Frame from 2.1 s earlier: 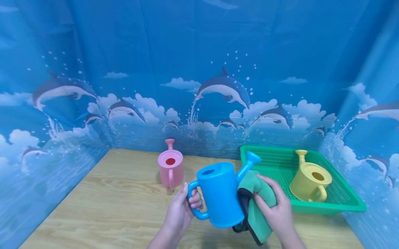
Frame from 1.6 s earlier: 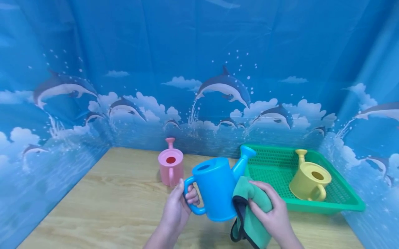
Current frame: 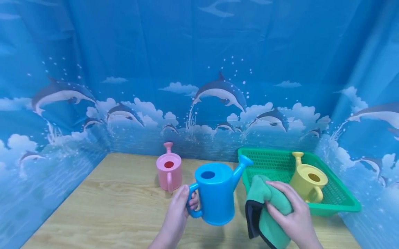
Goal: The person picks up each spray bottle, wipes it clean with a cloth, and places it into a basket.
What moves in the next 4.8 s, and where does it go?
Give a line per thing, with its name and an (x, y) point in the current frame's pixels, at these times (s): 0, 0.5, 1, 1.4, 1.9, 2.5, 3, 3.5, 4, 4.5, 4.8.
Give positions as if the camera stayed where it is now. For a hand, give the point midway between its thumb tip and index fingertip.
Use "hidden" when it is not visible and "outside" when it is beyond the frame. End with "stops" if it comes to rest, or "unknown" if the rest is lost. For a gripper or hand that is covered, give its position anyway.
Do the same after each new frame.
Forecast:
blue watering can: (216, 193) (217, 193) (219, 196) (219, 197) (218, 200) (219, 205) (217, 202) (217, 202) (218, 210) (206, 198) (207, 199)
green cloth with black trim: (267, 210) (269, 210) (271, 210) (272, 210) (271, 211) (271, 212) (272, 212) (261, 206) (240, 192) (237, 204) (240, 205)
left hand: (190, 190) (194, 192) (198, 195) (202, 202) (206, 209) (208, 225) (211, 228) (215, 231) (218, 234) (215, 234) (217, 237)
right hand: (266, 194) (269, 193) (272, 192) (273, 194) (272, 195) (272, 197) (272, 197) (257, 185) (227, 179) (222, 195) (224, 197)

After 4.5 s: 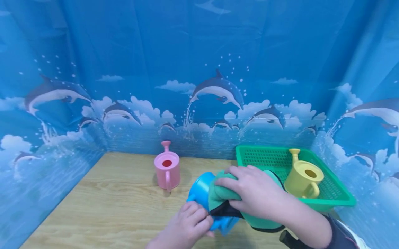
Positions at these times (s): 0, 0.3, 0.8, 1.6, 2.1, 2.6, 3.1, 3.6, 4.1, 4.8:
blue watering can: (204, 196) (205, 197) (222, 216) (215, 210) (222, 214) (211, 206) (216, 209) (207, 198) (217, 208) (205, 197)
green cloth with black trim: (235, 201) (238, 202) (219, 190) (237, 197) (225, 188) (251, 199) (237, 186) (253, 195) (239, 187) (248, 195)
left hand: (214, 231) (216, 234) (218, 237) (215, 235) (215, 238) (210, 236) (209, 237) (203, 227) (209, 237) (197, 225)
right hand: (221, 193) (223, 194) (204, 182) (217, 186) (208, 178) (223, 185) (212, 168) (226, 173) (216, 168) (226, 175)

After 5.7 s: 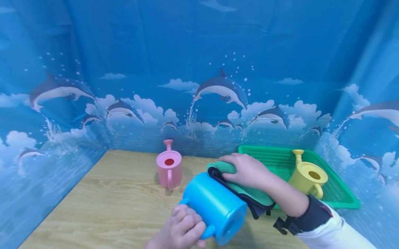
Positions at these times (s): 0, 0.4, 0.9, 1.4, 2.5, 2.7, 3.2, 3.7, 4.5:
blue watering can: (214, 206) (207, 199) (211, 204) (204, 198) (201, 198) (200, 194) (197, 191) (195, 189) (195, 186)
green cloth with black trim: (243, 189) (254, 199) (247, 196) (250, 197) (247, 198) (245, 190) (258, 183) (275, 191) (281, 212)
left hand: (205, 239) (198, 230) (203, 237) (196, 227) (193, 222) (192, 219) (187, 209) (181, 204) (178, 194)
right hand: (219, 169) (227, 178) (221, 175) (223, 175) (223, 173) (227, 165) (246, 155) (266, 161) (273, 186)

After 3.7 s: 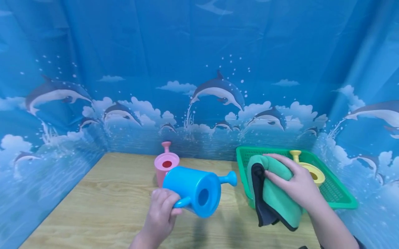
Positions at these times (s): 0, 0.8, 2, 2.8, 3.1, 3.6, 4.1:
blue watering can: (192, 190) (193, 188) (198, 186) (234, 174) (252, 167) (266, 164) (279, 165)
green cloth with black trim: (272, 192) (279, 213) (280, 216) (283, 215) (285, 215) (304, 216) (309, 218)
left hand: (178, 205) (175, 196) (175, 186) (208, 162) (227, 155) (250, 153) (271, 158)
right hand: (263, 162) (270, 187) (271, 190) (276, 190) (280, 190) (297, 191) (304, 195)

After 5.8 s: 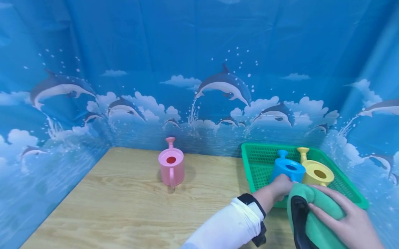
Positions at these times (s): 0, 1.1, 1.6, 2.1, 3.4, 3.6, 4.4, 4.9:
right hand: (310, 193) (313, 192) (311, 193) (314, 193) (304, 194) (301, 195) (303, 195) (306, 194)

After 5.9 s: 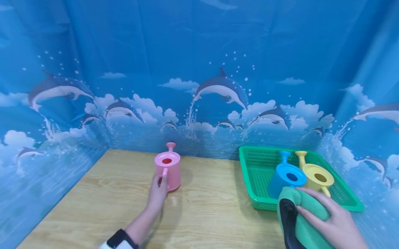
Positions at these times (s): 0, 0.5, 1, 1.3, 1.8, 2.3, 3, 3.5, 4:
pink watering can: (168, 171) (167, 173) (167, 174) (169, 175) (178, 177) (195, 185) (208, 197) (215, 204) (218, 202)
green cloth with black trim: (302, 218) (301, 218) (300, 219) (300, 219) (300, 219) (297, 219) (290, 218) (277, 217) (251, 211)
left hand: (165, 175) (160, 169) (157, 169) (157, 173) (163, 175) (172, 181) (183, 189) (191, 194) (194, 192)

